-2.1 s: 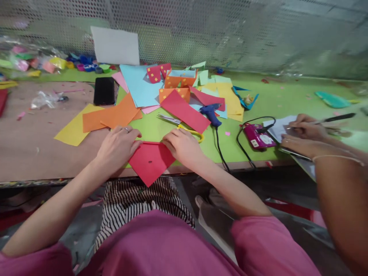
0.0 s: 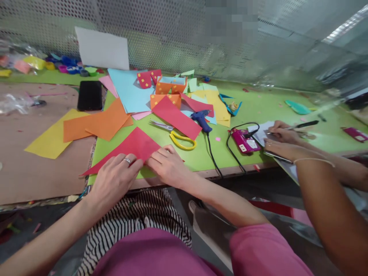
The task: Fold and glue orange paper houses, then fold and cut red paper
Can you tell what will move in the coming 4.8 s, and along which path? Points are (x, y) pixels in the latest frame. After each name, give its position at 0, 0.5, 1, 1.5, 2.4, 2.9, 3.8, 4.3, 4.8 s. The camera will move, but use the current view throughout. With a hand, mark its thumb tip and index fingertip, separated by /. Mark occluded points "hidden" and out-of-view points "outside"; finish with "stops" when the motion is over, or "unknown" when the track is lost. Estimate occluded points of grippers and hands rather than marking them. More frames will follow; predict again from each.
red folded paper triangle: (137, 149) (137, 150) (136, 151) (136, 150) (134, 157) (141, 163) (140, 166) stops
left hand: (137, 164)/(138, 168) (131, 168)/(130, 171) (122, 160)/(118, 166) (123, 160)/(113, 166) (113, 140)/(109, 142) (128, 146)/(127, 145) (122, 152)/(128, 156) (120, 153)/(126, 154) (98, 158)/(110, 152)
right hand: (147, 163)/(149, 166) (149, 162)/(149, 166) (144, 162)/(149, 163) (144, 158)/(151, 162) (147, 141)/(149, 144) (149, 145)/(149, 148) (167, 149)/(164, 150) (168, 153)/(164, 156) (169, 154)/(164, 158)

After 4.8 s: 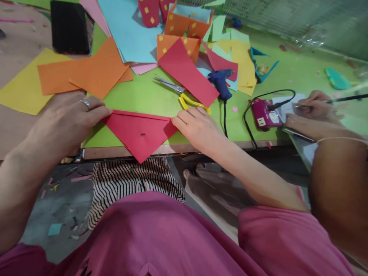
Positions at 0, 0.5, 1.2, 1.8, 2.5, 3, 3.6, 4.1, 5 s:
red folded paper triangle: (143, 133) (144, 132) (151, 133) (144, 133) (152, 133) (154, 133) (153, 132) (146, 132) (140, 130)
left hand: (93, 119)/(108, 113) (120, 125)/(127, 115) (155, 137)/(155, 115) (98, 130)/(97, 94) (150, 137)/(154, 114) (153, 138)/(154, 115) (154, 141)/(152, 118) (156, 139)/(147, 115) (98, 120)/(95, 105)
right hand: (178, 121)/(171, 125) (181, 128)/(173, 123) (179, 129)/(173, 123) (178, 128)/(172, 122) (184, 125)/(176, 122) (181, 125)/(176, 121) (179, 127)/(176, 122) (166, 127)/(162, 121) (155, 128)/(158, 116)

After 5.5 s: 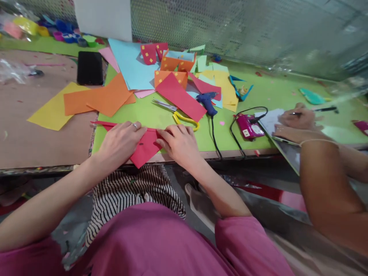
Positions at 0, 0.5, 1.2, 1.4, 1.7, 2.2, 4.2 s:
red folded paper triangle: (143, 143) (144, 145) (143, 144) (143, 145) (148, 149) (166, 112) (150, 112)
left hand: (139, 136)/(143, 134) (141, 132)/(141, 134) (144, 127)/(138, 130) (146, 127)/(139, 132) (146, 130)/(137, 135) unknown
right hand: (157, 140)/(159, 132) (184, 137)/(183, 134) (168, 129)/(164, 128) (158, 132)/(159, 129) (157, 135)/(159, 141) (184, 113)/(186, 121) (150, 149)/(156, 152)

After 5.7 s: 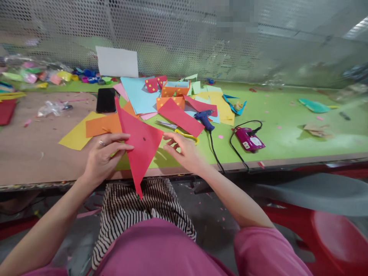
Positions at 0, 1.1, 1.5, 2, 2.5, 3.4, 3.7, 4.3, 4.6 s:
red folded paper triangle: (140, 143) (137, 152) (137, 154) (136, 152) (136, 152) (137, 126) (126, 141) (127, 141) (130, 144)
red rectangular paper strip: (181, 117) (181, 117) (181, 117) (181, 117) (181, 117) (181, 117) (179, 114) (190, 92) (188, 94)
left hand: (125, 146)/(133, 147) (125, 177)/(131, 156) (124, 176)/(132, 157) (120, 167)/(129, 161) (120, 165)/(129, 161) (116, 135)/(115, 134) (108, 129)/(107, 127) (113, 136)/(115, 135) (116, 135)/(116, 136)
right hand: (164, 145)/(161, 135) (147, 175)/(149, 153) (151, 163)/(155, 149) (144, 171)/(148, 156) (144, 173)/(149, 158) (158, 147)/(158, 149) (187, 128)/(186, 122) (198, 102)/(197, 105) (176, 110)/(175, 106)

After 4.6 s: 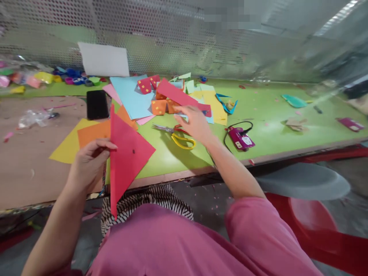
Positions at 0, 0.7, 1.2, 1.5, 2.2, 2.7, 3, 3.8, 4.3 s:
red folded paper triangle: (127, 155) (129, 152) (130, 150) (133, 155) (134, 156) (132, 158) (134, 157) (136, 164) (137, 162)
left hand: (112, 148)/(112, 149) (120, 144)/(115, 132) (121, 142)/(121, 137) (128, 144)/(131, 141) (134, 171)/(133, 162) (133, 177)/(131, 165) (138, 179)/(135, 163) (124, 176)/(127, 170) (127, 171)/(127, 159)
right hand: (172, 115)/(170, 109) (147, 148)/(150, 152) (149, 147)/(146, 136) (160, 158)/(149, 150) (148, 177)/(145, 162) (159, 156)/(157, 146) (161, 158)/(157, 147) (149, 189)/(145, 175) (153, 178)/(149, 172)

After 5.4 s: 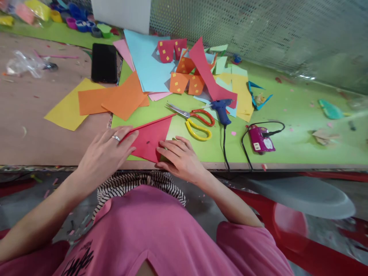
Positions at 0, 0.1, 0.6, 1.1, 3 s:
red folded paper triangle: (146, 140) (146, 139) (145, 143) (145, 144) (143, 152)
left hand: (134, 149)/(137, 134) (141, 157)/(144, 142) (145, 165)/(146, 152) (145, 162)/(143, 156) (115, 144)/(131, 138)
right hand: (156, 164)/(156, 149) (155, 167)/(155, 150) (152, 172)/(152, 156) (154, 164)/(152, 160) (159, 170)/(159, 158)

